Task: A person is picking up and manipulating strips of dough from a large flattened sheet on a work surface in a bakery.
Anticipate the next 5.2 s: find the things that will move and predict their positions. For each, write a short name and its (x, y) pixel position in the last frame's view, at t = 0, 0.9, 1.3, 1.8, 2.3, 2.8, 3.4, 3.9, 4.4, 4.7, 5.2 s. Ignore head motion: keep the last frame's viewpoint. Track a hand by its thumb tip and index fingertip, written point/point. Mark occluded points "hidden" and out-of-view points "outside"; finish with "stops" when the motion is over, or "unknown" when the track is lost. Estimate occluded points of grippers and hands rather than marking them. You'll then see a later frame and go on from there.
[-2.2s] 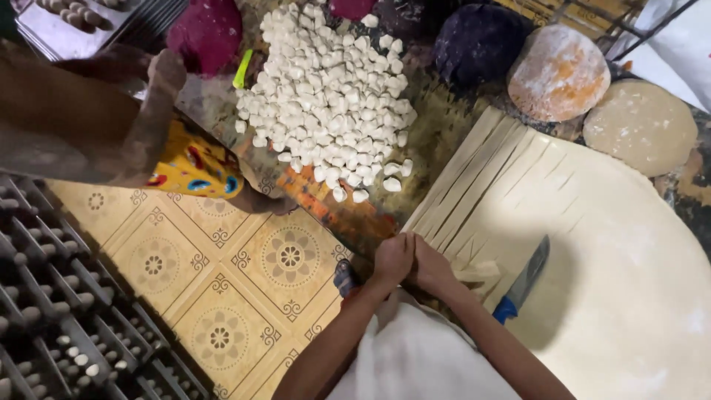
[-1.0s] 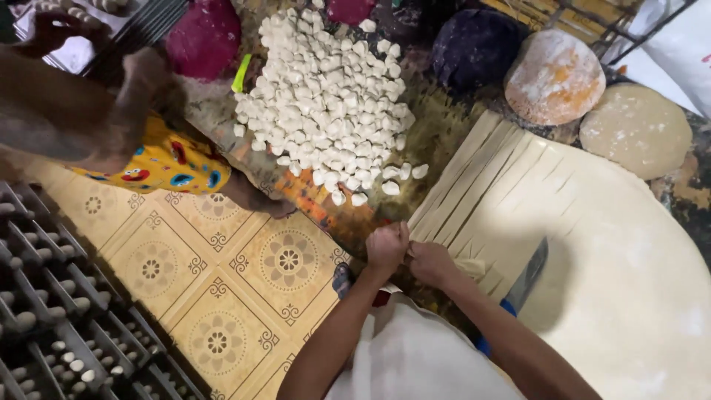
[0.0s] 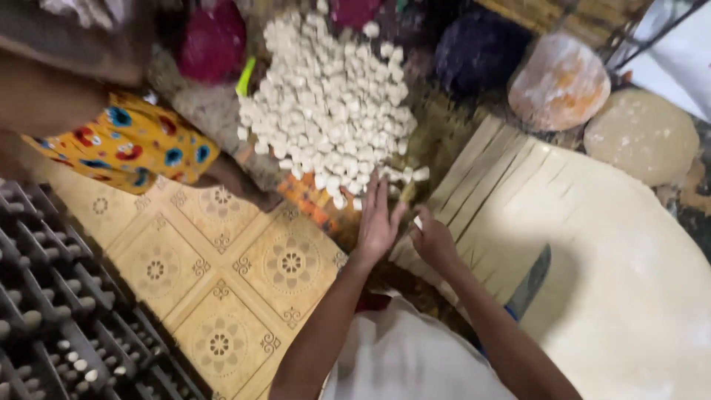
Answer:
short dough strip: (418, 223) (405, 241) (398, 249) (408, 234) (418, 218) (409, 226) hidden hidden hidden hidden hidden
left hand: (404, 199)/(387, 174) (400, 234)/(403, 223) (394, 202)/(384, 217) (408, 229)/(400, 240) (399, 188)/(382, 163) (407, 220)/(399, 239) (402, 237)/(403, 236) (393, 219)/(387, 236) (402, 242)/(402, 242) (424, 220)/(422, 217) (498, 105)/(492, 85)
right hand: (408, 225)/(408, 210) (401, 242)/(401, 225) (391, 249)/(397, 248) (400, 254)/(407, 232) (403, 228)/(409, 208) (407, 253)/(409, 242) (396, 248)/(397, 232) (385, 259)/(396, 258) (440, 256)/(433, 260) (437, 258)/(436, 249) (423, 231)/(427, 224)

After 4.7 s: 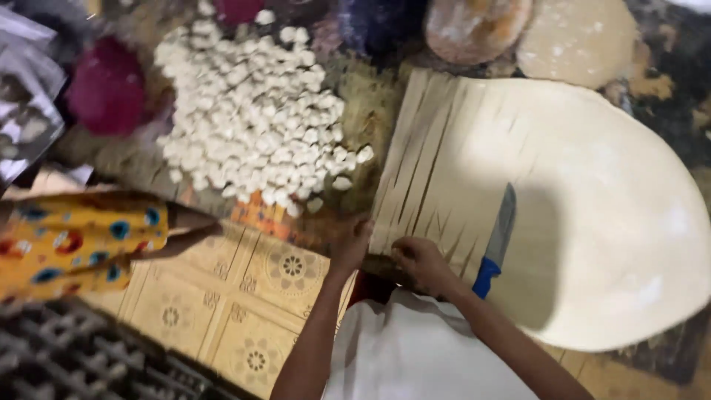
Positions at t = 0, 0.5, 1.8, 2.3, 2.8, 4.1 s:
long dough strip: (396, 156) (396, 156) (386, 137) (399, 118) (320, 214) (379, 216)
left hand: (370, 220)/(370, 215) (410, 73)/(398, 53) (381, 134)/(386, 123) (360, 145)/(353, 120) (269, 244)/(260, 229) (314, 224)/(318, 222)
right hand: (395, 253)/(392, 244) (374, 229)/(377, 220) (397, 125)/(394, 111) (453, 87)/(458, 61) (355, 197)/(372, 175) (413, 233)/(408, 209)

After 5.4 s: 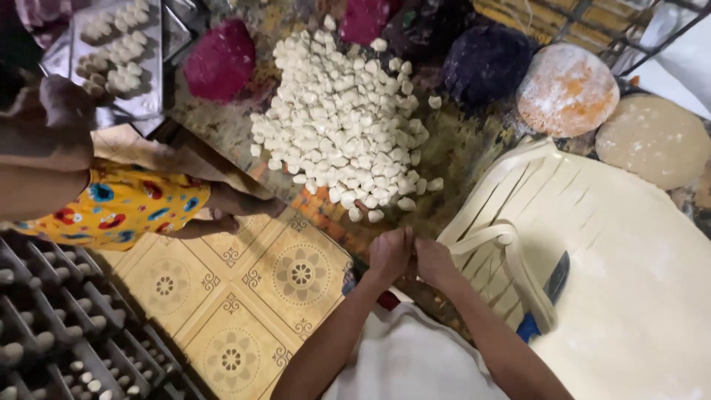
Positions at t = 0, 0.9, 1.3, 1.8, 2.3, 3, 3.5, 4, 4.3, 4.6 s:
long dough strip: (507, 239) (504, 231) (503, 233) (501, 245) (504, 235) (500, 244) (502, 250) (511, 256) (509, 261) (514, 271)
left hand: (410, 227)/(401, 245) (412, 205)/(406, 216) (417, 238)/(415, 244) (427, 214)/(414, 191) (420, 199)/(413, 215) (426, 207)/(417, 219) (428, 227)/(421, 238) (423, 222)/(421, 209) (428, 220)/(419, 235) (425, 187)/(412, 164)
right hand: (415, 260)/(419, 255) (414, 253)/(423, 252) (422, 253)/(421, 235) (420, 231)/(425, 234) (424, 254)/(429, 251) (419, 244)/(431, 250) (423, 252)/(430, 238) (426, 232)/(429, 214) (422, 253)/(428, 248) (426, 237)/(430, 236)

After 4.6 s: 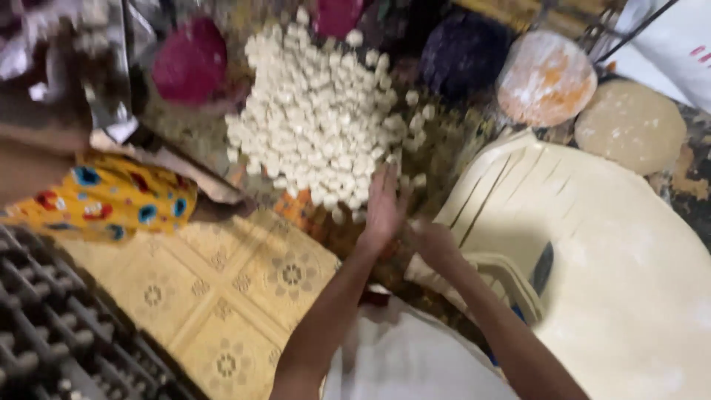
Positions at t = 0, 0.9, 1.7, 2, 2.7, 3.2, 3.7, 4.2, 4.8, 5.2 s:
long dough strip: (502, 267) (505, 266) (514, 284) (511, 284) (508, 293) (496, 270) (486, 277) (478, 275) (426, 225) (425, 232)
left hand: (408, 186)/(394, 162) (422, 229)/(421, 238) (431, 248)/(426, 242) (420, 204)/(408, 207) (433, 236)/(427, 244) (421, 191)/(409, 180) (420, 217)/(409, 235) (409, 222)/(417, 214) (425, 185)/(406, 173) (429, 259)/(421, 242)
right hand: (412, 236)/(417, 234) (415, 250)/(417, 229) (424, 258)/(433, 240) (414, 248)/(421, 255) (433, 260)/(435, 242) (419, 235)/(424, 240) (417, 245)/(416, 246) (422, 232)/(423, 227) (425, 230)/(432, 231) (425, 258)/(428, 245)

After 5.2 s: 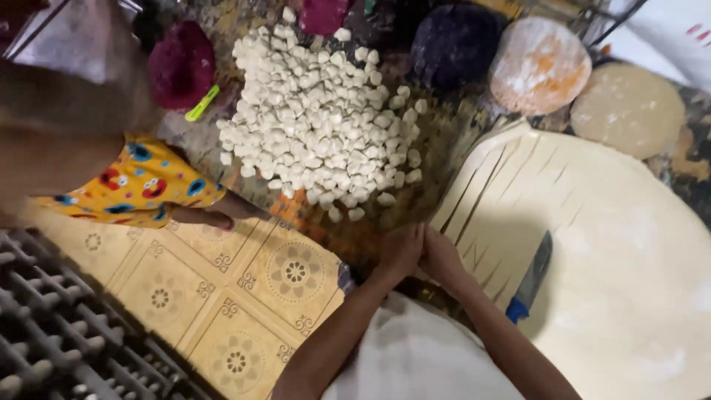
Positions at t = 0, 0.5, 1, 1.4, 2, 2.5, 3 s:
long dough strip: (417, 230) (416, 239) (416, 247) hidden hidden hidden hidden
left hand: (424, 257)/(415, 240) (420, 214)/(407, 185) (412, 208)/(406, 224) (416, 228)/(408, 235) (414, 205)/(397, 183) (415, 221)/(407, 241) (414, 233)/(419, 237)
right hand: (419, 256)/(421, 243) (422, 227)/(426, 209) (412, 251)/(419, 255) (431, 250)/(418, 228) (418, 233)/(429, 219) (418, 252)/(423, 252) (414, 238)/(415, 237)

